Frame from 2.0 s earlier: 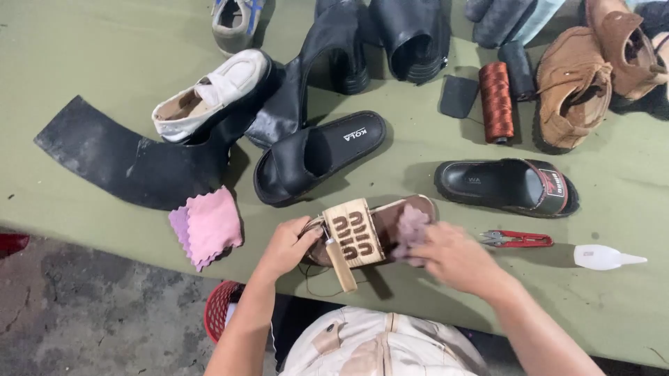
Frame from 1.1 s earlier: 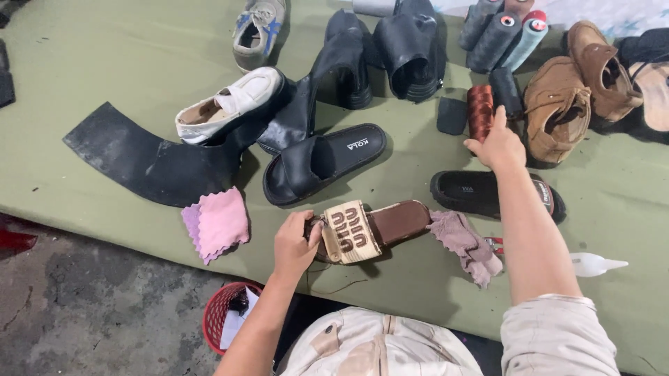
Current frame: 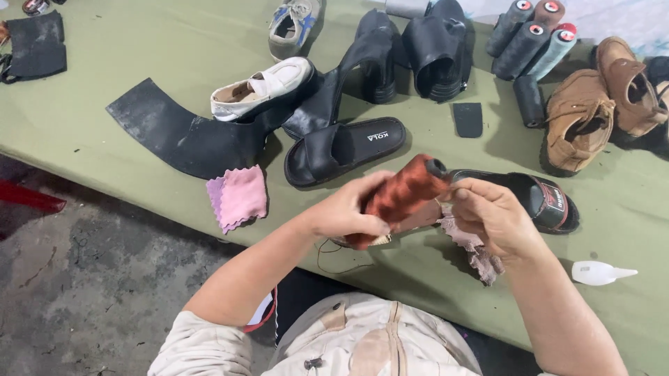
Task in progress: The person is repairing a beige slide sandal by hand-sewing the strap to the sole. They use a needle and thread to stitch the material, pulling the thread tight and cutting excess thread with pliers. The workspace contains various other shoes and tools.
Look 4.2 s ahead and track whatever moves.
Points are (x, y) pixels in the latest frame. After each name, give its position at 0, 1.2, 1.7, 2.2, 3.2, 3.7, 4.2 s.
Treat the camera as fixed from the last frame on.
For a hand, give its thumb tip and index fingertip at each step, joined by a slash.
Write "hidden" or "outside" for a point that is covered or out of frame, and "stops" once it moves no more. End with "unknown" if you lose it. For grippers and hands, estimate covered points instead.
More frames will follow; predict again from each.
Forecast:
copper thread spool: (397, 198) (280, 175) (235, 172) (298, 222) (362, 167) (434, 137) (424, 147)
left hand: (387, 236)/(408, 186) (290, 190)/(310, 172) (224, 173)/(260, 164) (297, 236)/(325, 206) (373, 168)/(376, 153) (432, 160)/(424, 142) (411, 177)/(403, 167)
right hand: (456, 193)/(446, 197) (647, 206)/(652, 185) unknown

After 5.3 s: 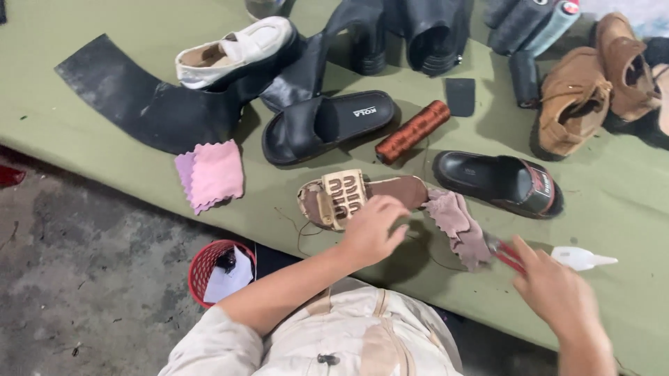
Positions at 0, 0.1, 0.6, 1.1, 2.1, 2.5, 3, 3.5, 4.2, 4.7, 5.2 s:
red thread snips: (505, 254) (519, 270) (626, 316) (493, 178) (445, 182) (443, 178) (445, 180) stops
left hand: (407, 228)/(410, 217) (421, 217)/(422, 206) (412, 178)/(419, 175) (418, 161)/(421, 159) (386, 136)/(394, 140) (406, 149)/(410, 155) (387, 168)/(393, 176) (380, 166)/(385, 173) (374, 163)/(381, 170) (370, 161)/(377, 169) (378, 173)/(381, 183)
right hand: (522, 279)/(518, 246) (541, 291)/(532, 267) (610, 312)/(601, 273) (488, 158)/(467, 165) (447, 165)/(430, 178) (446, 163)/(420, 172) (442, 165)/(421, 174) (439, 168)/(423, 176) stops

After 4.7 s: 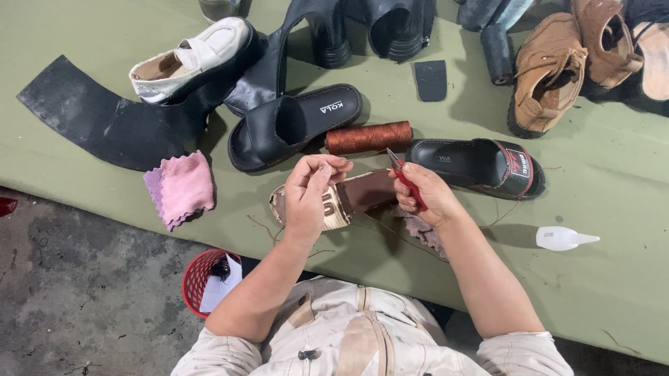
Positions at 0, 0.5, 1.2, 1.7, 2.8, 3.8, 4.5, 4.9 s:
copper thread spool: (369, 138) (369, 138) (369, 138) (369, 138) (369, 138) (352, 142) (450, 98) (445, 123)
red thread snips: (406, 180) (406, 178) (401, 181) (400, 178) (386, 168) (347, 152) (443, 109) (381, 159)
length of brown thread: (486, 227) (486, 226) (415, 252) (411, 249) (406, 248) (258, 290) (329, 261) (310, 261)
left hand: (325, 164)/(334, 172) (336, 175)/(341, 185) (378, 189)/(363, 175) (379, 158)/(379, 158) (376, 163)/(379, 167) (105, 306)/(119, 312) (116, 260)/(127, 257) (185, 247)/(186, 245)
right hand: (404, 165)/(393, 173) (406, 163)/(394, 173) (401, 166)/(395, 174) (397, 166)/(395, 177) (388, 177)/(389, 174) (376, 162)/(376, 139) (481, 107)/(461, 79) (429, 148)/(401, 121)

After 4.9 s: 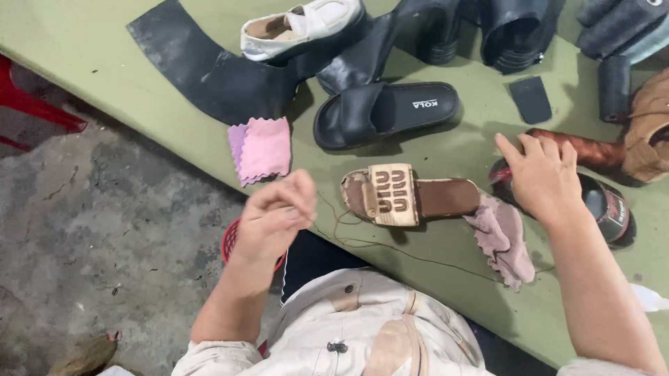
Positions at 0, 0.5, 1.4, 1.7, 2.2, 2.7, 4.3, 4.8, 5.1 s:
beige slide sandal: (410, 196) (410, 196) (413, 211) (413, 209) (447, 206) (447, 208) (410, 214) stops
red thread snips: (502, 174) (483, 160) stops
wooden-handled awl: (369, 198) (365, 210) (382, 245) (381, 251) stops
length of brown thread: (423, 259) (441, 263) (462, 273) (467, 274) (407, 258) (407, 259) (449, 264) stops
left hand: (301, 213)/(306, 212) (331, 178)/(335, 178) (369, 198)/(376, 194) (369, 203)/(373, 201) (371, 209)/(375, 205) (372, 211)/(377, 209) (361, 200)/(366, 197) (361, 199)/(367, 195) (360, 197)/(366, 192)
right hand: (524, 173)/(500, 138) (359, 207)/(369, 184) (382, 262)/(390, 228) (389, 249)/(397, 221) (380, 205)/(385, 207) (379, 207)/(386, 211) unknown

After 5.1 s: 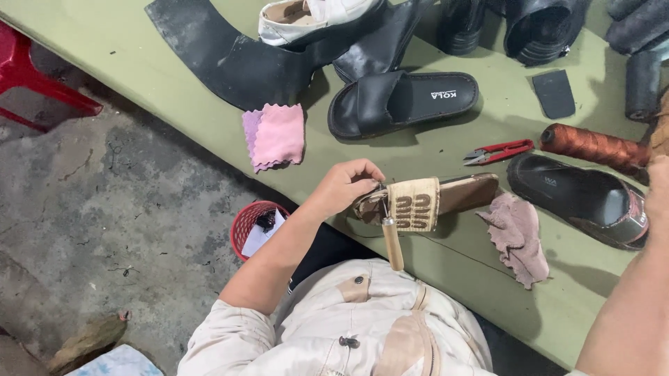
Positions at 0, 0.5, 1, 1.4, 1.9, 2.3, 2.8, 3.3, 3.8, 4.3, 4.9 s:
beige slide sandal: (426, 201) (423, 194) (424, 193) (422, 194) (430, 196) (429, 199) (429, 195) (428, 190) stops
wooden-handled awl: (392, 241) (392, 241) (392, 241) (392, 241) (387, 232) (387, 224) (394, 247) (399, 248) (406, 248) stops
length of brown thread: (463, 254) (466, 255) (463, 250) (457, 251) (479, 260) (473, 257) (473, 256) (476, 255) (479, 254) stops
left hand: (374, 184)/(380, 179) (372, 171)/(377, 168) (374, 165)/(377, 164) (373, 169)/(375, 166) (380, 178)/(384, 170) (379, 180)/(386, 173) (379, 179)/(386, 175) (377, 177)/(384, 171) (376, 178)/(384, 179) (379, 190)/(378, 170) (385, 190)/(381, 191)

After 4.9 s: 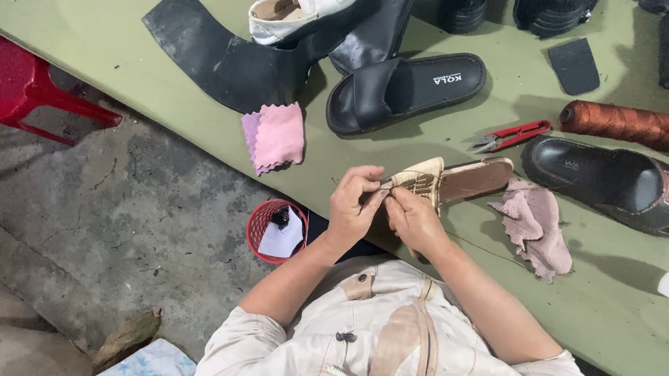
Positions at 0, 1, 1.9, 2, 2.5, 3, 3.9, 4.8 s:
beige slide sandal: (432, 185) (432, 188) (451, 205) (444, 198) (420, 153) (423, 157) (427, 166) (411, 151)
wooden-handled awl: (411, 250) (401, 245) (449, 253) (464, 279) (389, 200) (388, 207) (384, 200) (411, 221)
length of brown thread: (486, 251) (482, 255) (416, 243) (409, 241) (380, 235) (475, 249) (468, 246) (374, 234)
left hand: (383, 188)/(378, 189) (379, 186)/(373, 167) (423, 278)/(452, 209) (417, 251)/(433, 193) (369, 126)/(366, 132) (363, 114)/(364, 133) (367, 116)/(368, 133) (368, 160)/(366, 156)
right hand: (390, 199)/(393, 216) (389, 194)/(382, 209) (428, 254)/(440, 262) (412, 243)/(423, 248) (385, 153)/(377, 168) (383, 157)/(384, 175) (382, 167)/(376, 177) (413, 191)/(400, 190)

